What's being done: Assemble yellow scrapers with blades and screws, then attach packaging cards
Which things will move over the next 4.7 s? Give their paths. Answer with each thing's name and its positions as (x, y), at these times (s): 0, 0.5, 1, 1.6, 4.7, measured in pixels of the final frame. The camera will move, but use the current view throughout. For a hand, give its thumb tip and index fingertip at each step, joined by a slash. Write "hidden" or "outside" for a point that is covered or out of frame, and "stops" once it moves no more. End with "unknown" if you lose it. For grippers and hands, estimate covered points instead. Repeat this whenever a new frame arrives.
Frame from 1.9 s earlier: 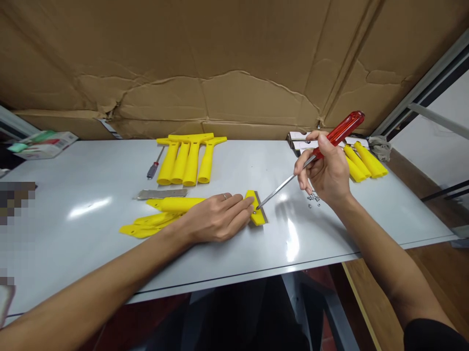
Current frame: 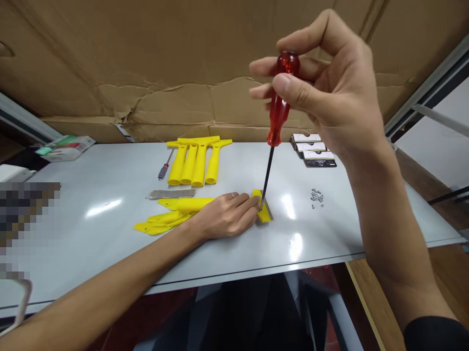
large red-handled screwdriver: (276, 131) (281, 134) (289, 135) (283, 134) (273, 141)
right hand: (267, 74)/(285, 57) (294, 79)/(313, 50) (313, 56)/(326, 66) (319, 52)/(302, 54) (321, 68)/(296, 62)

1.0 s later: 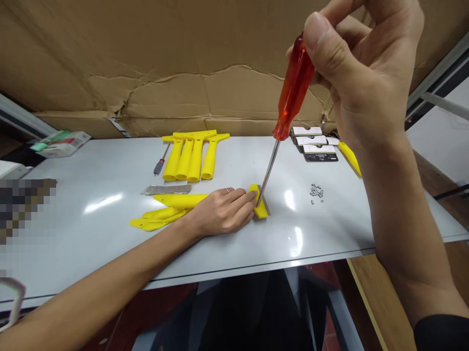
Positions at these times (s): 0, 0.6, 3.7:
large red-handled screwdriver: (284, 124) (277, 122) (266, 130)
right hand: (308, 20)/(326, 37) (315, 13)/(297, 24) unknown

